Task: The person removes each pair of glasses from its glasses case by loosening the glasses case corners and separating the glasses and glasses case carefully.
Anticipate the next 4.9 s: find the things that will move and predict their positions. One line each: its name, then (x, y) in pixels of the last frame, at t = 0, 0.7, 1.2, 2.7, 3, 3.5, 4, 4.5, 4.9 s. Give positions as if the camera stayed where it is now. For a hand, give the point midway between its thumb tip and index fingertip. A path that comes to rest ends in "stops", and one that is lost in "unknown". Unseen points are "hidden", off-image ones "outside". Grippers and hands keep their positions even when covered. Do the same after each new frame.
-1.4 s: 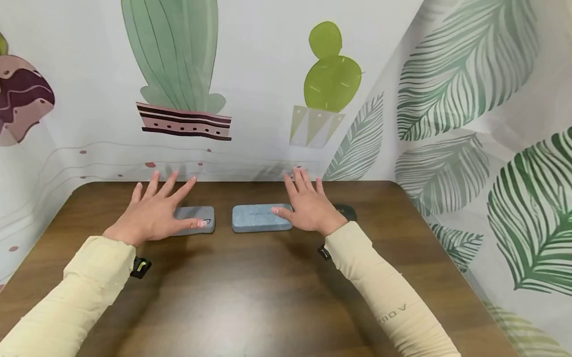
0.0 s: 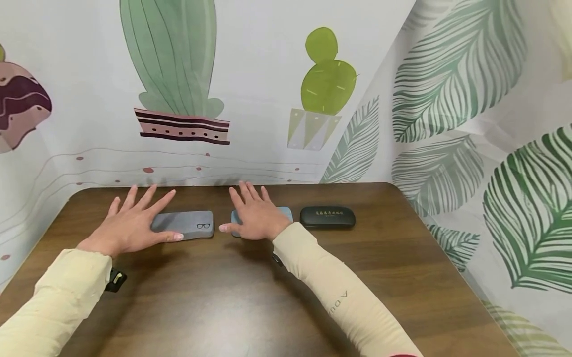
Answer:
gray glasses case: (180, 224) (180, 224) (180, 224) (174, 225) (173, 224) (172, 222) (172, 220) (173, 217) (172, 214)
left hand: (179, 211) (167, 217) (163, 223) (157, 227) (157, 226) (156, 224) (156, 221) (155, 218) (155, 216)
right hand: (227, 207) (202, 218) (194, 226) (201, 225) (201, 225) (201, 220) (202, 219) (201, 214) (201, 212)

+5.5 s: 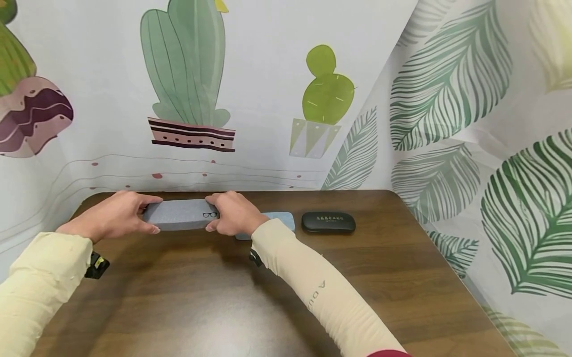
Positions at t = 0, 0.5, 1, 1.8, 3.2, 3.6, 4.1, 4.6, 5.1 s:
gray glasses case: (181, 214) (180, 219) (179, 222) (178, 228) (176, 245) (176, 249) (177, 253) (177, 256) (177, 260)
left hand: (163, 216) (162, 221) (161, 226) (158, 233) (156, 249) (155, 253) (157, 257) (158, 261) (160, 264)
right hand: (207, 213) (206, 218) (206, 222) (206, 231) (205, 249) (205, 253) (205, 257) (206, 261) (206, 264)

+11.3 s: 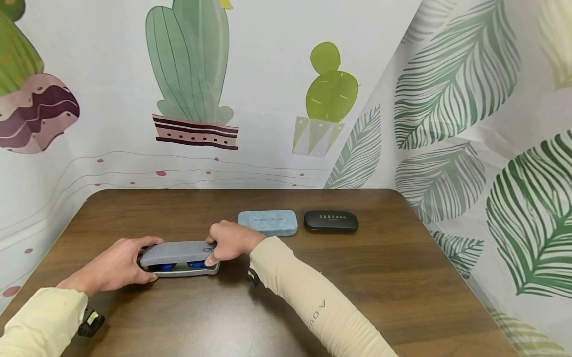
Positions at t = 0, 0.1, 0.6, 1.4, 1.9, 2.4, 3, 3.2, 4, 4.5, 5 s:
right hand: (214, 259) (213, 259) (207, 257) (207, 249) (207, 242) (207, 245) (207, 240) (206, 239) (199, 248) (193, 254) (185, 267)

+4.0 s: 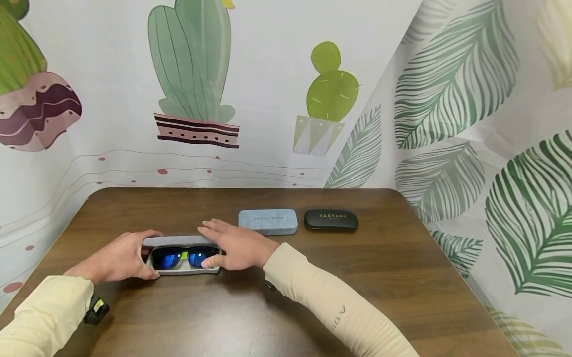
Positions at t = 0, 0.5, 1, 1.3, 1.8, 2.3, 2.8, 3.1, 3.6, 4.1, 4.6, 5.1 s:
gray glasses case: (182, 255) (182, 254) (177, 253) (175, 251) (176, 250) (175, 249) (175, 249) (174, 248) stops
blue-lens sunglasses: (184, 258) (184, 258) (184, 258) (184, 258) (184, 258) (184, 258) (175, 258) (174, 256) (175, 254) (174, 254) (170, 251) (167, 251)
right hand: (200, 246) (194, 252) (186, 265) (184, 277) (184, 281) (180, 265) stops

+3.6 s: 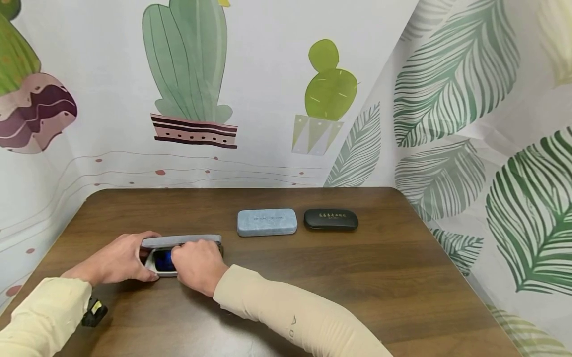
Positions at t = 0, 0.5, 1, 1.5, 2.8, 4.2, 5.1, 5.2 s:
blue-lens sunglasses: (168, 260) (167, 259) (165, 257) (162, 258) (163, 269) (162, 285) (156, 305) (156, 306)
right hand: (183, 264) (183, 264) (183, 264) (181, 264) (185, 270) (185, 283) (179, 301) (176, 302)

